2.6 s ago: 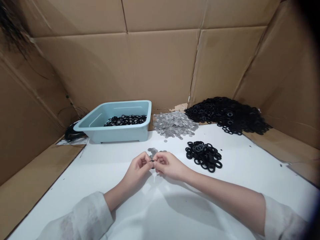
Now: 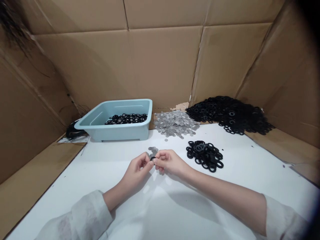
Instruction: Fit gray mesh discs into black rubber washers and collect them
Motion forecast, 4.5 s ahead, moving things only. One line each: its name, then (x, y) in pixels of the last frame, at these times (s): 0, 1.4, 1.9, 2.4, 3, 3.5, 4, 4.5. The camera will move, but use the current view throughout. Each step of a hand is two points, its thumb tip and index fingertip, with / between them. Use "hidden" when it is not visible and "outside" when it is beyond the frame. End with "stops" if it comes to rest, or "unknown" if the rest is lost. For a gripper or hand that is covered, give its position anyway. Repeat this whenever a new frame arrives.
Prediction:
black rubber washer with gray mesh: (153, 159) (152, 164) (151, 163) (154, 169) (127, 150) stops
black rubber washer: hidden hidden hidden hidden hidden hidden (184, 146) (153, 157)
gray mesh disc: hidden hidden hidden hidden hidden hidden (146, 150) (150, 161)
left hand: (153, 161)/(147, 168) (154, 162)/(153, 166) (155, 165)/(153, 170) (154, 170)/(152, 175) (128, 147)/(128, 146) (145, 156)/(150, 155) (144, 150)/(148, 150) (150, 160)/(149, 160)
right hand: (151, 161)/(156, 164) (154, 161)/(148, 163) (155, 164)/(149, 163) (156, 165)/(150, 169) (194, 155)/(190, 150) (193, 151)/(192, 154) (190, 145)/(188, 148) (156, 159)/(156, 158)

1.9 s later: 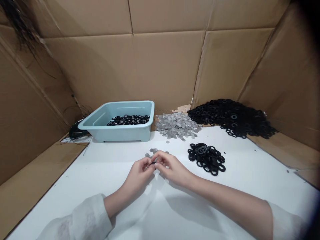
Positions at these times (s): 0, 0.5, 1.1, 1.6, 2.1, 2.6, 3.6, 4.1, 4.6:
black rubber washer with gray mesh: (154, 164) (156, 170) (129, 151) stops
black rubber washer: hidden hidden hidden hidden (186, 149) (155, 159) (154, 163) (155, 162) (152, 166)
gray mesh disc: hidden hidden hidden hidden (148, 151) (152, 162) (153, 165) (154, 164) (152, 167)
left hand: (156, 166)/(155, 171) (155, 172)/(154, 176) (130, 148)/(130, 147) (146, 157)/(152, 157) (146, 151)/(149, 151) (152, 161)/(151, 161) (153, 162)/(147, 171) (154, 163)/(148, 171) (151, 161)/(149, 173)
right hand: (157, 165)/(151, 165) (158, 167)/(152, 171) (196, 157)/(192, 152) (195, 153)/(194, 156) (192, 147)/(190, 150) (157, 161)/(158, 159) (155, 167)/(155, 169) (156, 162)/(157, 163) (152, 169)/(155, 169)

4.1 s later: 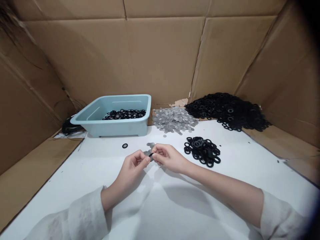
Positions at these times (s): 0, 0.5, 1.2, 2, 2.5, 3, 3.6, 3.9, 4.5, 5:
black rubber washer: (151, 156) (149, 160) (150, 159) (151, 164) (151, 161) (151, 163) (150, 161) (150, 162) (150, 160) (150, 157)
right hand: (153, 156)/(154, 157) (148, 163)/(151, 163) (150, 163)/(153, 162) (152, 162)/(154, 165) (153, 159)/(154, 162) (150, 163)/(154, 167) (150, 160)/(154, 164) (149, 162)/(153, 165) (151, 159)/(154, 164) (151, 159)/(150, 156)

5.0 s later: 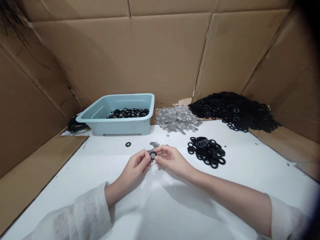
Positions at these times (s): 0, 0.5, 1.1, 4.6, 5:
black rubber washer: (153, 155) (153, 163) (151, 165) hidden (121, 145)
gray mesh disc: (153, 155) hidden hidden hidden (121, 145)
left hand: (152, 154)/(148, 166) (154, 161)/(154, 162) (156, 165)/(152, 169) (133, 125)/(134, 123) (150, 143)/(153, 145)
right hand: (153, 158)/(153, 154) (155, 161)/(145, 159) (155, 164)/(148, 163) (197, 150)/(195, 153) (195, 150)/(194, 152)

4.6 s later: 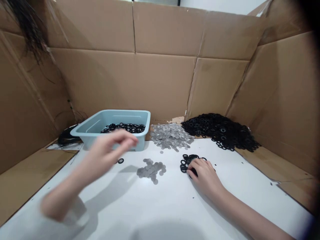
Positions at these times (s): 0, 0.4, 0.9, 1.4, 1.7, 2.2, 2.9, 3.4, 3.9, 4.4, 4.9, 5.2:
black rubber washer: hidden hidden (183, 167) (171, 168) (154, 165) (150, 173) (151, 175) (153, 175) stops
gray mesh disc: hidden hidden hidden hidden (148, 167) (149, 175) (151, 177) (153, 178) (152, 180) (153, 179) (153, 180) (152, 178)
left hand: (132, 141)/(132, 140) (145, 160)/(148, 162) (143, 160)/(147, 162) (141, 159)/(148, 157) (146, 166)/(148, 168) (150, 173)/(150, 171) (149, 177)/(145, 181) (151, 176)/(148, 183) (152, 175)/(149, 185) (154, 176)/(151, 184) (152, 179)/(145, 185) (151, 173)/(148, 183)
right hand: (191, 168)/(190, 171) (189, 168)/(188, 170) (187, 170)/(186, 172) (172, 166)/(171, 167) (154, 164)/(156, 168) (150, 176)/(150, 176) (152, 178)/(153, 179) (153, 176)/(156, 178) (152, 180)/(154, 182) (154, 177)/(157, 181) (154, 177)/(157, 181) (152, 178)/(156, 182)

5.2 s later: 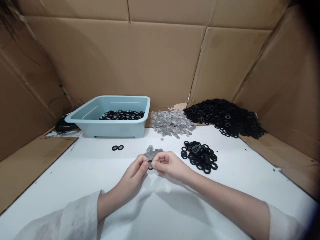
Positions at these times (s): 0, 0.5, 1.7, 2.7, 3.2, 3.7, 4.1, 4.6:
left hand: (149, 160)/(146, 170) (149, 160)/(147, 171) (152, 164)/(147, 173) (152, 163)/(147, 174) (153, 165)/(144, 173) (150, 162)/(144, 171) (151, 166)/(152, 169) (150, 168)/(149, 173)
right hand: (150, 165)/(154, 169) (152, 163)/(155, 167) (152, 165)/(155, 169) (150, 163)/(153, 170) (150, 161)/(155, 170) (151, 167)/(147, 160) (152, 167)/(141, 164) (152, 168)/(147, 166)

